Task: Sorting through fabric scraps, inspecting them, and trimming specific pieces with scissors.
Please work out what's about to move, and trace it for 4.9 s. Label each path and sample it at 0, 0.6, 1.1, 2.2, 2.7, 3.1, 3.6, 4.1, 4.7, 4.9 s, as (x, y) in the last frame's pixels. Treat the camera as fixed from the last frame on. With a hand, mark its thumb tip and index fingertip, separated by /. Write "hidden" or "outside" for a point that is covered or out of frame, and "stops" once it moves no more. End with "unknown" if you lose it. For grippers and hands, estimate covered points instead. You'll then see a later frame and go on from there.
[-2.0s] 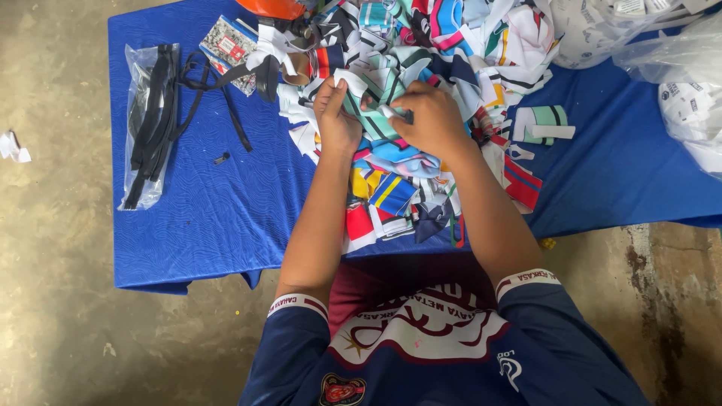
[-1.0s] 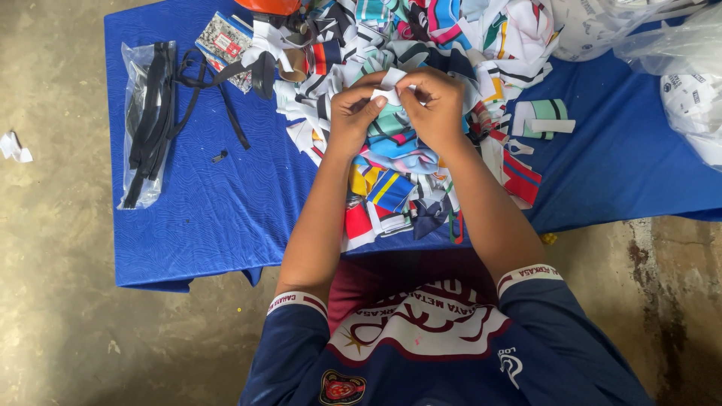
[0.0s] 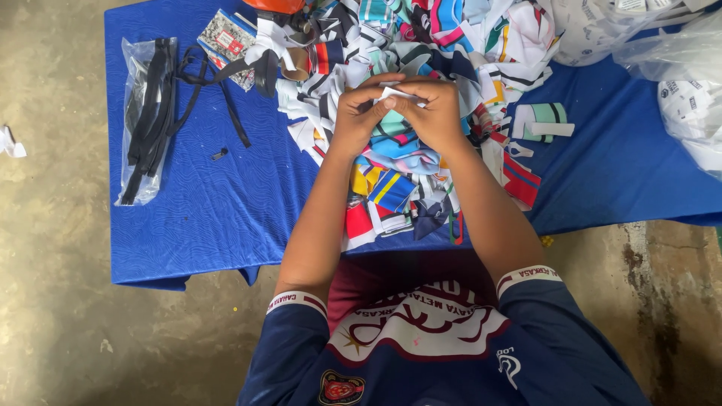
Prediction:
left hand: (393, 100)/(401, 95) (393, 99)/(393, 99) (399, 103)/(392, 99) (392, 99)/(389, 81) (397, 100)/(387, 80) (389, 98)/(383, 78) (386, 105)/(392, 82) (385, 107)/(392, 96) stops
right hand: (386, 99)/(386, 89) (397, 84)/(394, 81) (400, 86)/(407, 72) (401, 93)/(410, 71) (399, 96)/(409, 76) (397, 97)/(407, 75) (399, 95)/(408, 79) stops

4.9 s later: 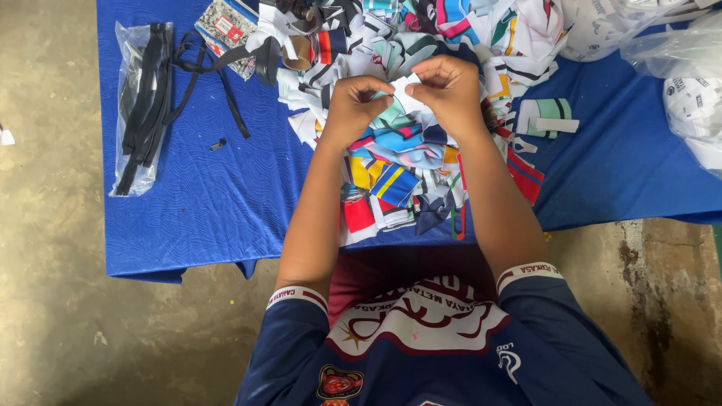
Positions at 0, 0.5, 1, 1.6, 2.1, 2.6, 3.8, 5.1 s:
mint green fabric strip with black stripe: (396, 108) (393, 109) (385, 101) (367, 93) (365, 94) (366, 96) (362, 95) (338, 83)
large scissors with wrapped handles: hidden hidden hidden hidden hidden hidden (457, 32) (430, 92)
pale blue fabric scrap with pink and blue pattern: hidden hidden (441, 86) (413, 109) (393, 113) stops
left hand: (393, 98)/(395, 92) (393, 104)/(383, 114) (380, 88)/(383, 96) (364, 80)/(371, 87) (360, 79)/(369, 81) (358, 80)/(367, 82) (357, 79)/(365, 79) (322, 61)/(328, 67)
right hand: (403, 88)/(412, 73) (405, 89)/(411, 73) (446, 62)/(445, 52) (398, 109)/(391, 99) (457, 90)/(460, 91) (455, 122)/(464, 67) (428, 85)/(447, 28) (444, 115)/(416, 88)

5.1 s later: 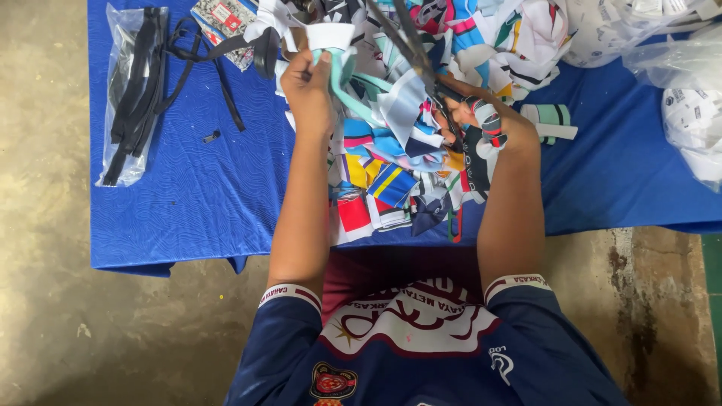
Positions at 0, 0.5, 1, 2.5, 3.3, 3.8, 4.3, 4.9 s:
mint green fabric strip with black stripe: (342, 77) (319, 77) (335, 79) (348, 89) (348, 91) (349, 92) (344, 102) (341, 105)
large scissors with wrapped handles: (435, 90) (429, 103) (425, 105) (419, 98) (422, 101) (415, 108) (403, 110) (417, 99)
left hand: (326, 54)/(332, 59) (288, 51)/(293, 49) (321, 53)/(314, 81) (349, 66)/(348, 83) (348, 68)/(341, 90) (349, 68)/(334, 91) (343, 83)/(354, 82) (334, 85)/(355, 78)
right hand: (450, 115)/(421, 86) (454, 131)/(424, 101) (451, 132)/(424, 126) (473, 126)/(424, 92) (461, 136)/(430, 96) (470, 145)/(424, 103) (457, 160)/(413, 109) (435, 149)/(418, 96)

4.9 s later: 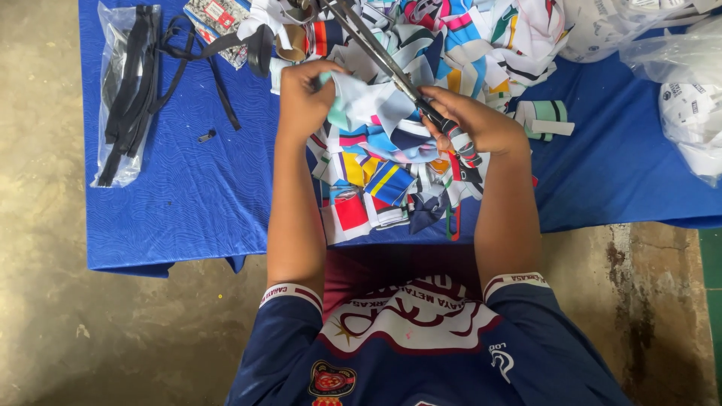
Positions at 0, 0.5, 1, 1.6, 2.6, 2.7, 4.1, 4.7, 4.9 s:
mint green fabric strip with black stripe: (336, 101) (331, 92) (310, 83) (329, 86) (348, 96) stops
large scissors with wrapped handles: (413, 95) (423, 89) (415, 107) (414, 108) (413, 105) (412, 106) (402, 105) stops
left hand: (329, 82)/(350, 74) (329, 69)/(333, 68) (283, 50)/(289, 49) (325, 62)/(329, 59) (349, 77)/(354, 77) (350, 77)/(353, 82) (347, 77)/(351, 77) stops
right hand: (432, 145)/(414, 91) (440, 131)/(421, 91) (451, 145)/(420, 108) (438, 159)/(415, 110) (445, 160)/(417, 106) (443, 163)/(416, 105) (444, 156)/(412, 98) (434, 160)/(409, 96) (428, 163)/(408, 95)

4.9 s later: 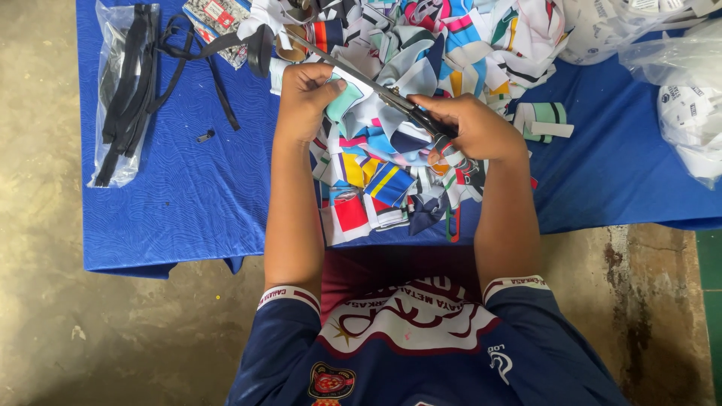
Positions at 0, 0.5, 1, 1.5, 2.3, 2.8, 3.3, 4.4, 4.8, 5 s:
mint green fabric strip with black stripe: (345, 97) (345, 90) (343, 99) (348, 93) (390, 100) (404, 93) (429, 97) (435, 55) (430, 66) (437, 63)
large scissors with wrapped handles: (402, 104) (409, 94) (397, 106) (444, 62) (458, 49) stops
left hand: (346, 81)/(353, 79) (347, 75)/(352, 73) (346, 78)/(352, 77) (348, 71)/(355, 71) (393, 86)/(393, 48) (397, 96)/(398, 61) (398, 143)/(411, 85) (350, 74)/(342, 54) (329, 82)/(325, 44) (352, 74)/(342, 50)
right hand: (429, 164)/(409, 96) (434, 142)/(417, 86) (423, 157)/(403, 98) (425, 92)/(444, 55) (400, 100)/(404, 67) (435, 78)/(439, 82) (483, 70)/(486, 65) (523, 53)/(531, 46) stops

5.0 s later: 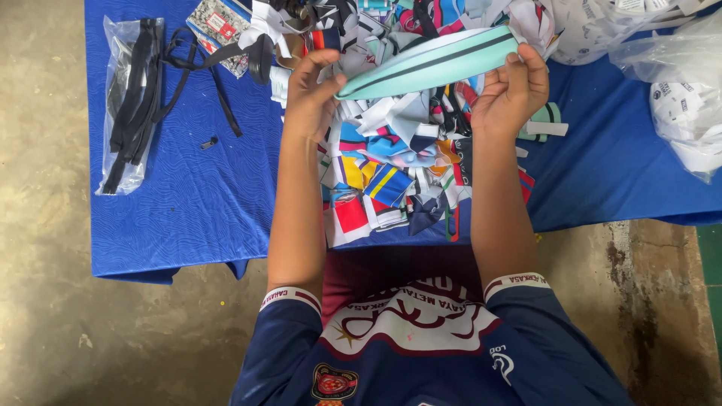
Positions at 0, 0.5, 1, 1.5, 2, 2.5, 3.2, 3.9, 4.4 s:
mint green fabric strip with black stripe: (429, 65) (442, 70) (437, 70) (423, 74) (416, 82) (390, 103) (383, 99) (413, 107) (419, 103)
left hand: (347, 79)/(337, 56) (371, 117)/(367, 100) (359, 99)/(358, 99) (346, 79)/(349, 74) (345, 74)/(349, 71) (377, 88)/(390, 90) (372, 84)/(384, 82) (404, 121)/(407, 123) (416, 120)/(404, 127)
right hand: (510, 58)/(522, 51) (519, 54)/(532, 48) (517, 49)/(528, 46) (510, 52)/(521, 48) (488, 54)/(491, 43) (378, 122)/(392, 102) (393, 98)/(389, 105) (433, 80)/(436, 79) (432, 76)/(442, 59)

